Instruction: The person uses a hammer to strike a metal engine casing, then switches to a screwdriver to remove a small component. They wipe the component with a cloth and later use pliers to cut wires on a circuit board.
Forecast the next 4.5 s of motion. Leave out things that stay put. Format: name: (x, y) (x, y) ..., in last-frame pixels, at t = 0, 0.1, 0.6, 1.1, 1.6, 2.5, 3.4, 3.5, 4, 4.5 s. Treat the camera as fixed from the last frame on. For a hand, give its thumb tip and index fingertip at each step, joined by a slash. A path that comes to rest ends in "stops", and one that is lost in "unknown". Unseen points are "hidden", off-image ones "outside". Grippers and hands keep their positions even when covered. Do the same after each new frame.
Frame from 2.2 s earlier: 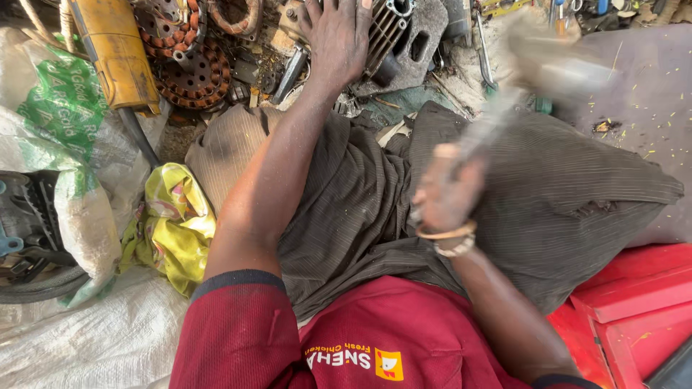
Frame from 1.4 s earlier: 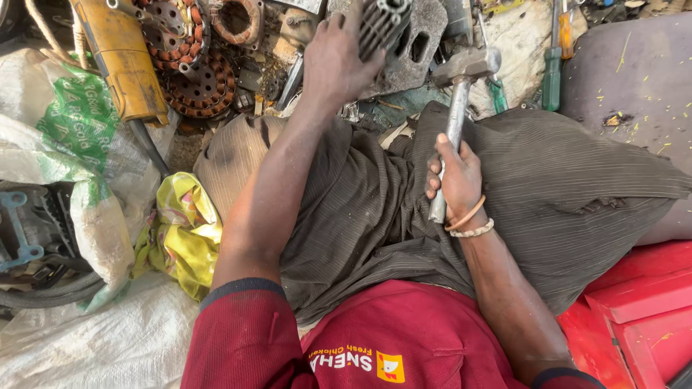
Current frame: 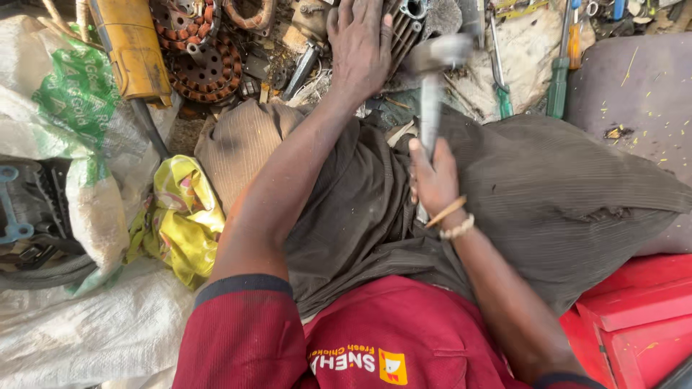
metal-handled hammer: (430, 108) (447, 101) (429, 96) (438, 91) (467, 126) (453, 126) stops
finned metal engine casing: (396, 27) (388, 23) (385, 18) (387, 9) (381, 26) stops
small curved metal fragment: hidden hidden hidden hidden hidden hidden (560, 11) (565, 12) (582, 7) (628, 6)
left hand: (386, 16)/outside (383, 14)/outside (377, 9)/outside outside (388, 117)/(377, 122) (365, 106)/(357, 109) outside outside outside outside
right hand: (428, 136)/(435, 144) (433, 137)/(437, 151) (422, 136)/(428, 147) (425, 127)/(428, 139) (453, 126)/(449, 128) (554, 31)/(543, 59) outside outside outside outside

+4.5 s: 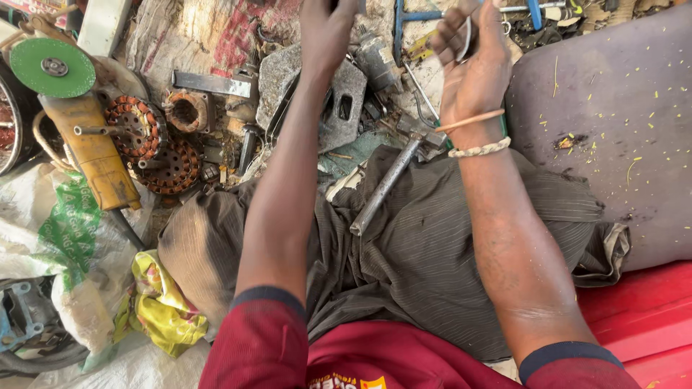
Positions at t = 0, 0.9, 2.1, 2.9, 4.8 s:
metal-handled hammer: (394, 173) (394, 173) (381, 169) (442, 127) (365, 142)
finned metal engine casing: (287, 103) (287, 103) hidden (335, 74) (345, 81)
left hand: (352, 8)/(353, 13) outside unknown
right hand: (499, 8)/(464, 4) (419, 58)/(411, 64) (351, 174)/(379, 149) (406, 124)/(413, 123) (328, 160)/(337, 168)

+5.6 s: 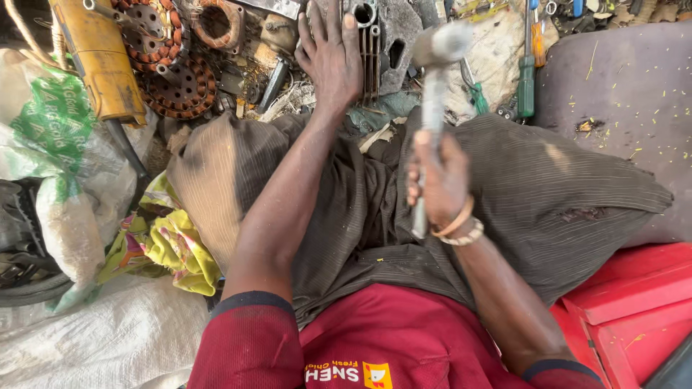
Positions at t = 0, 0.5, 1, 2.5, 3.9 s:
metal-handled hammer: (432, 108) (400, 117) (402, 122) (426, 136) (425, 134)
finned metal engine casing: (359, 45) (348, 49) (361, 46) (315, 46) (325, 30)
left hand: (353, 27)/outside (347, 24)/outside (345, 19)/outside (358, 66)/(366, 58) (308, 16)/(292, 8)
right hand: (426, 140)/(421, 150) (398, 132)/(396, 144) (394, 134)/(391, 152) (427, 123)/(420, 137) (427, 123)/(413, 136)

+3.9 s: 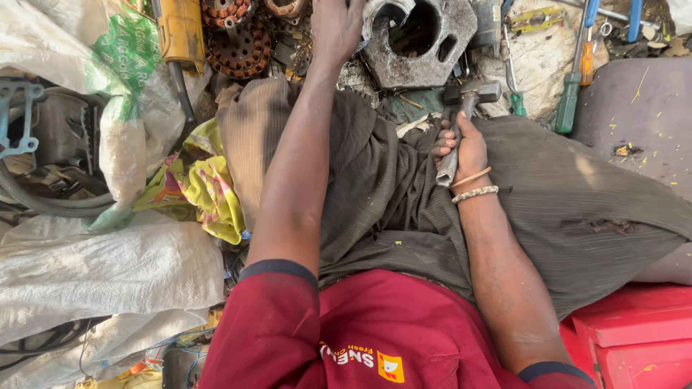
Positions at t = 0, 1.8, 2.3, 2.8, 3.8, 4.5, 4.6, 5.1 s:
metal-handled hammer: (461, 124) (499, 76) (436, 107) (456, 122) (464, 130) (463, 123) stops
finned metal engine casing: (378, 15) hidden hidden (415, 25) (406, 26) stops
right hand: (464, 113)/(448, 124) (477, 111)/(471, 118) (426, 131)/(424, 143) (453, 114)/(441, 135) (467, 116)/(453, 131) (464, 110)/(452, 127) stops

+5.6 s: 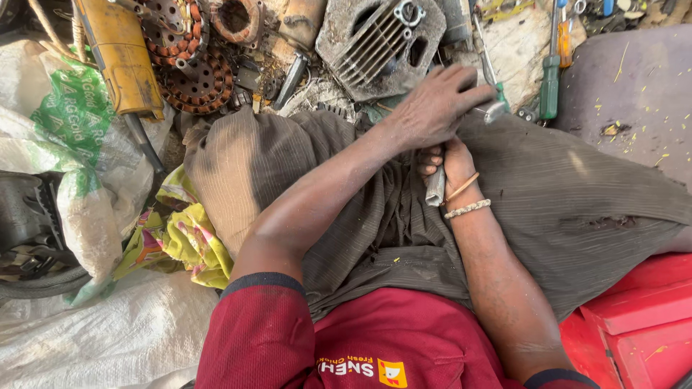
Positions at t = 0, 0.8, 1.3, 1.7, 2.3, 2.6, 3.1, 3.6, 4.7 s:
metal-handled hammer: (441, 146) (596, 165) (456, 169) (523, 147) (457, 154) (458, 150) (456, 160) (425, 153) (425, 153)
finned metal engine casing: (376, 43) (376, 43) (376, 43) (376, 43) (376, 43) (379, 27) (385, 31) (369, 32) (347, 60)
flat steel chisel: (481, 105) (456, 87) (435, 66) (475, 108) (258, 72) (269, 47) stops
left hand: (473, 109)/(491, 98) (455, 85)/(453, 72) (443, 77)/(447, 63) (461, 98)/(461, 93) (336, 10)/outside (388, 51)/outside (362, 8)/outside (338, 2)/outside (338, 29)/(400, 27)
right hand: (443, 126)/(435, 138) (553, 183)/(537, 176) (429, 180)/(440, 181) (482, 161)/(493, 168) (452, 147)/(447, 150) (457, 144)/(444, 149) (447, 173)/(470, 147) outside (330, 315)/(315, 302)

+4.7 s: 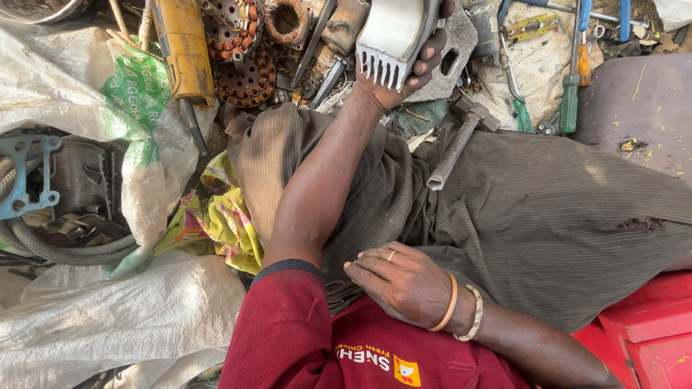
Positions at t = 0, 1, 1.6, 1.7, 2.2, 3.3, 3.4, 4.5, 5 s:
metal-handled hammer: (458, 143) (458, 143) (458, 143) (458, 143) (458, 143) (458, 143) (458, 143) (455, 138) (472, 128)
flat steel chisel: (314, 43) (314, 43) (314, 43) (310, 28) (309, 17) hidden hidden (314, 17) (314, 17)
left hand: (388, 10)/(445, 11) (97, 4)/outside (313, 19)/(333, 19) (296, 24)/(309, 22) (304, 36)/(293, 16) outside outside unknown
right hand: (361, 282)/(348, 267) (368, 286)/(351, 268) (439, 253)/(427, 230) (470, 229)/(460, 203) (485, 136)/(485, 111) (479, 116)/(478, 97) (479, 117)/(478, 97) (461, 145)/(463, 134) (470, 143)/(461, 128)

